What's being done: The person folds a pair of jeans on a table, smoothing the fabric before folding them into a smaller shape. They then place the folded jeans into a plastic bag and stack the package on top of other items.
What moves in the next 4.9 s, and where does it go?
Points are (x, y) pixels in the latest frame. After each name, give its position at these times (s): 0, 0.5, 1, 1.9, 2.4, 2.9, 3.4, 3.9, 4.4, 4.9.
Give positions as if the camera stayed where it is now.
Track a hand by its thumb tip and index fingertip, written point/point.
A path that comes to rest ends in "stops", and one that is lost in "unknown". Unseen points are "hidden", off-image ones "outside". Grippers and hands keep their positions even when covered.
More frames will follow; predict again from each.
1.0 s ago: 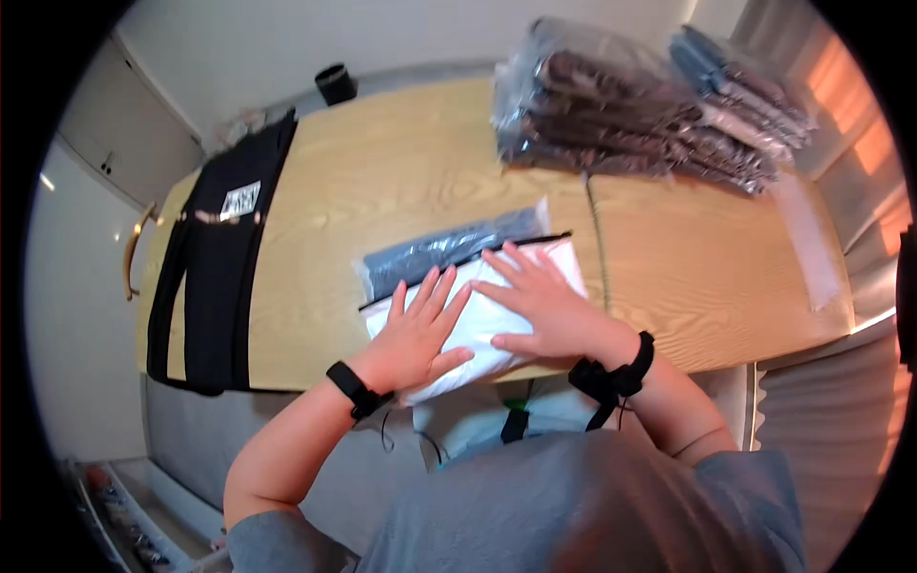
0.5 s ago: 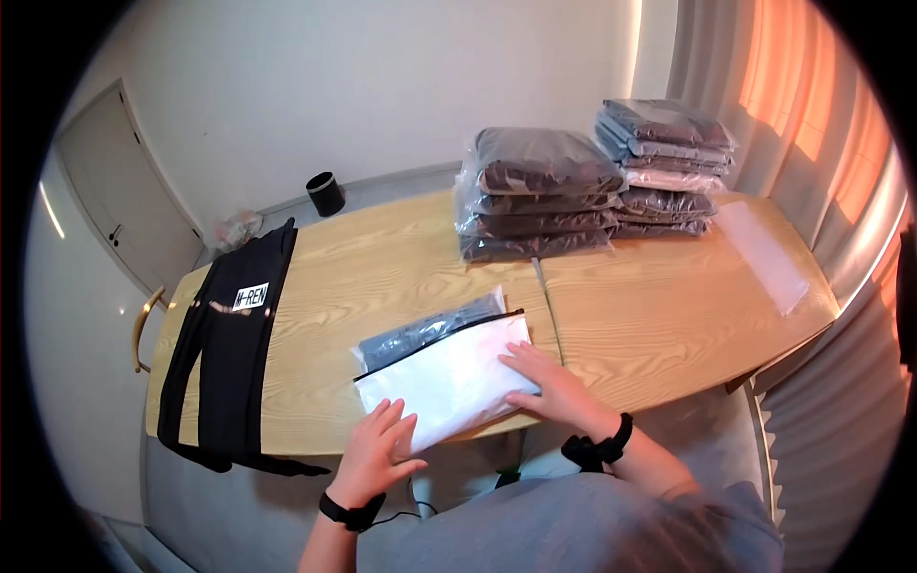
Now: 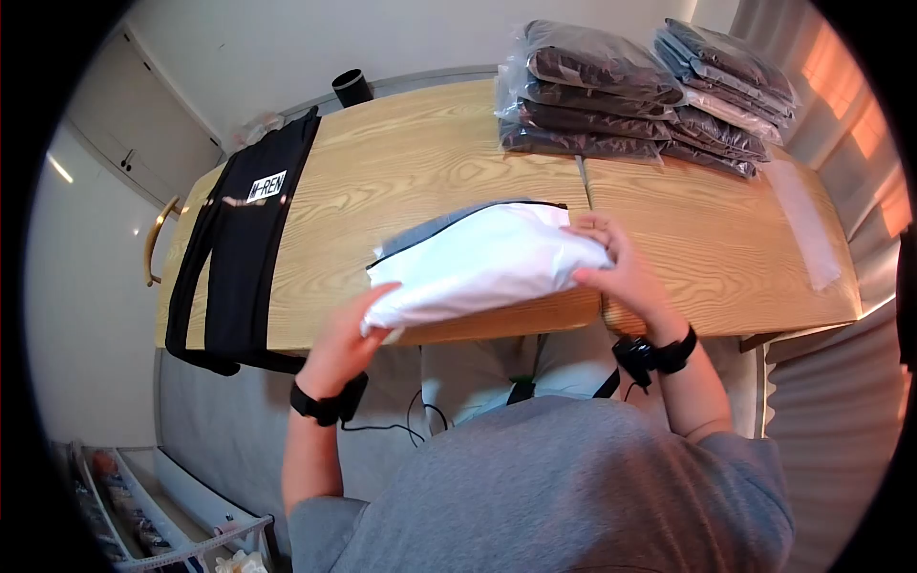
white plastic bag with folded jeans: (484, 265) (450, 190) (487, 251) (489, 244) (489, 244) (492, 264) (494, 252) (500, 245) (515, 165) (605, 29)
left hand: (386, 323)/(393, 283) (391, 231)/(376, 205) (413, 270)/(406, 273) (496, 312)/(484, 244) (494, 311)/(489, 243) (395, 283)/(382, 271) (431, 271)/(422, 254) (441, 265)/(434, 250) (412, 270)/(424, 250) (437, 280)/(425, 269)
right hand: (568, 276)/(571, 223) (525, 205)/(529, 178) (549, 216)/(544, 219) (509, 285)/(498, 239) (510, 283)/(500, 240) (561, 291)/(579, 228) (573, 240)/(577, 229) (564, 241)/(544, 239) (579, 152)/(565, 143) (647, 27)/(643, 33)

